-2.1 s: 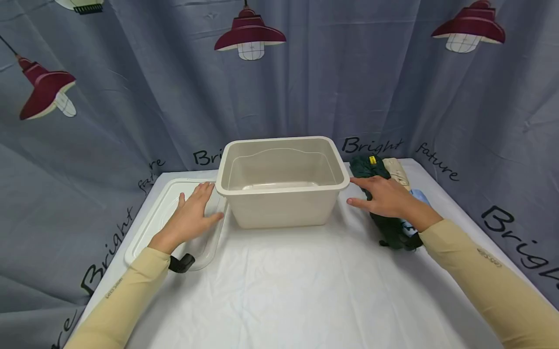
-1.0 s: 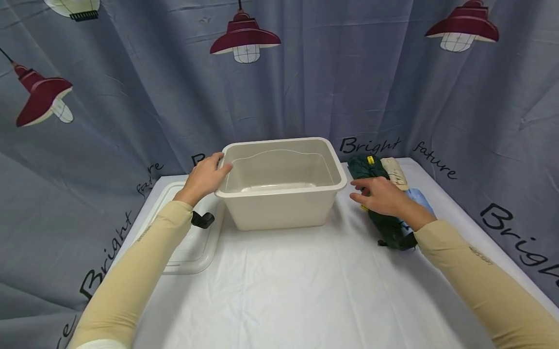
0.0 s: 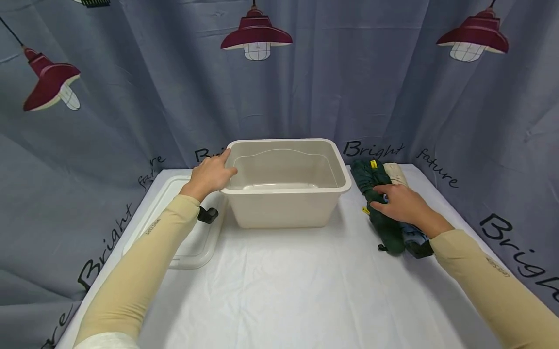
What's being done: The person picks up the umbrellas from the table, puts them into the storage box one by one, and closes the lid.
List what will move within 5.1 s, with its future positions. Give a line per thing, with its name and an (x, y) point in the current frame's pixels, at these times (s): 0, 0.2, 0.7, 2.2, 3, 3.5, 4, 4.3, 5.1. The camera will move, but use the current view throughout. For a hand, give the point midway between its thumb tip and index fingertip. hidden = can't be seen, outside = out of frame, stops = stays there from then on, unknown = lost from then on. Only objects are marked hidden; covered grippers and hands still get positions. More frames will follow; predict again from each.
dark green folded umbrella: (386, 227) (386, 227) (386, 227) (373, 226) (377, 225) (377, 208) (375, 189) (371, 176) (334, 146)
right hand: (379, 197) (381, 200) (381, 201) (363, 206) (369, 204) (370, 191) (369, 167) (365, 153) (328, 125)

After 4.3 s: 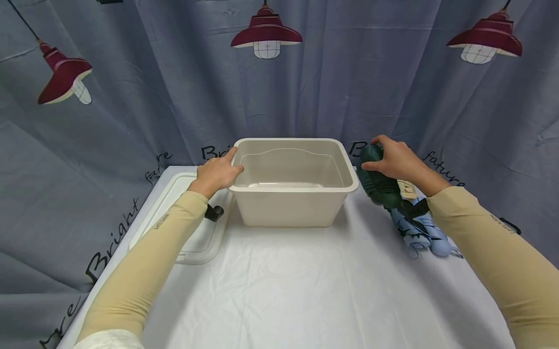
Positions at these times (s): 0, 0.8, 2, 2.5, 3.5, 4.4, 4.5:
dark green folded umbrella: (379, 177) (343, 146) (288, 159) (279, 167) (270, 180) (261, 186) (259, 186)
right hand: (373, 154) (337, 125) (283, 143) (274, 158) (270, 174) (264, 185) (262, 185)

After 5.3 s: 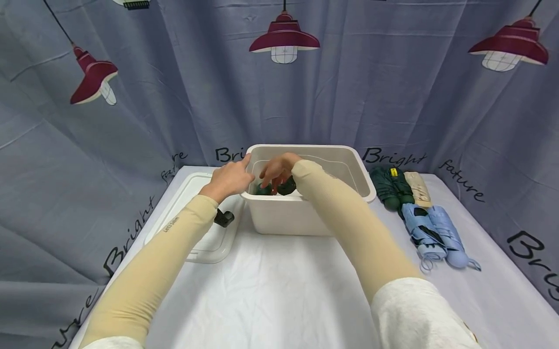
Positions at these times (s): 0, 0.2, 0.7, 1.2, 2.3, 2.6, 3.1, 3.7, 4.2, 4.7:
right hand: (268, 182) (270, 180) (289, 170) (325, 163) (389, 171) (399, 180) (410, 191) (420, 198) (419, 205) (425, 212)

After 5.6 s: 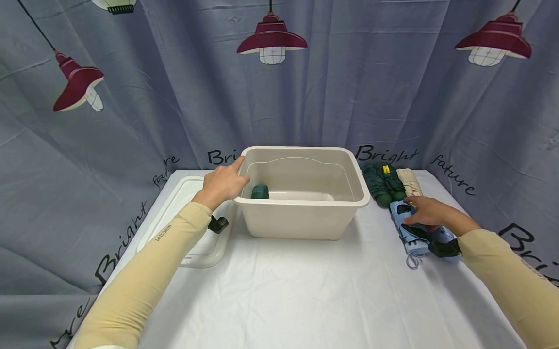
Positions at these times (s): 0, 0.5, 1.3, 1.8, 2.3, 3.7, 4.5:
light blue folded umbrella with black pattern: (409, 228) (409, 228) (412, 230) (409, 224) (403, 211) (385, 177) (358, 165)
right hand: (413, 212) (412, 213) (413, 214) (410, 206) (403, 194) (387, 159) (360, 147)

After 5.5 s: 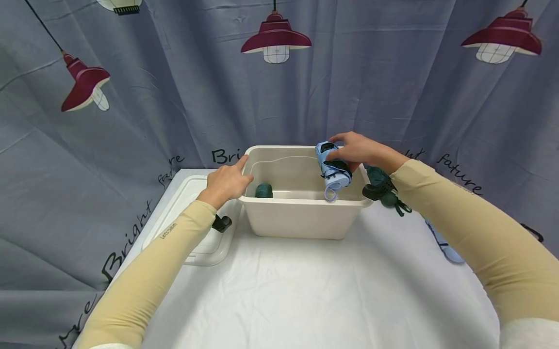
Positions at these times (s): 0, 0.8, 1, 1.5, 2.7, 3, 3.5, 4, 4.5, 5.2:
light blue folded umbrella with black pattern: (333, 166) (309, 171) (306, 174) (300, 181) (288, 192) (287, 193) (282, 193) stops
right hand: (333, 150) (310, 157) (307, 161) (300, 174) (290, 191) (288, 191) (285, 194) (287, 195) (288, 195) (287, 190)

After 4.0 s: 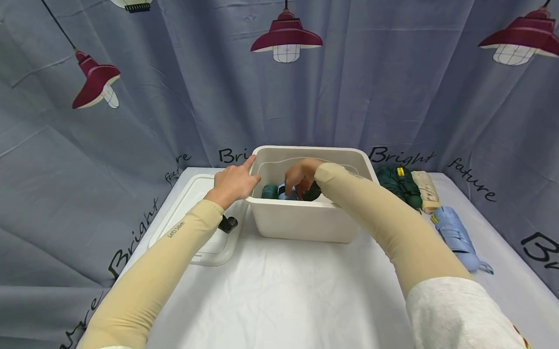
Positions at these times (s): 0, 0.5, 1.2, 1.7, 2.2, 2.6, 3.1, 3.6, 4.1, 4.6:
right hand: (294, 197) (296, 196) (294, 191) (294, 186) (301, 178) (312, 172) (340, 165) (366, 162) (391, 166) (412, 176)

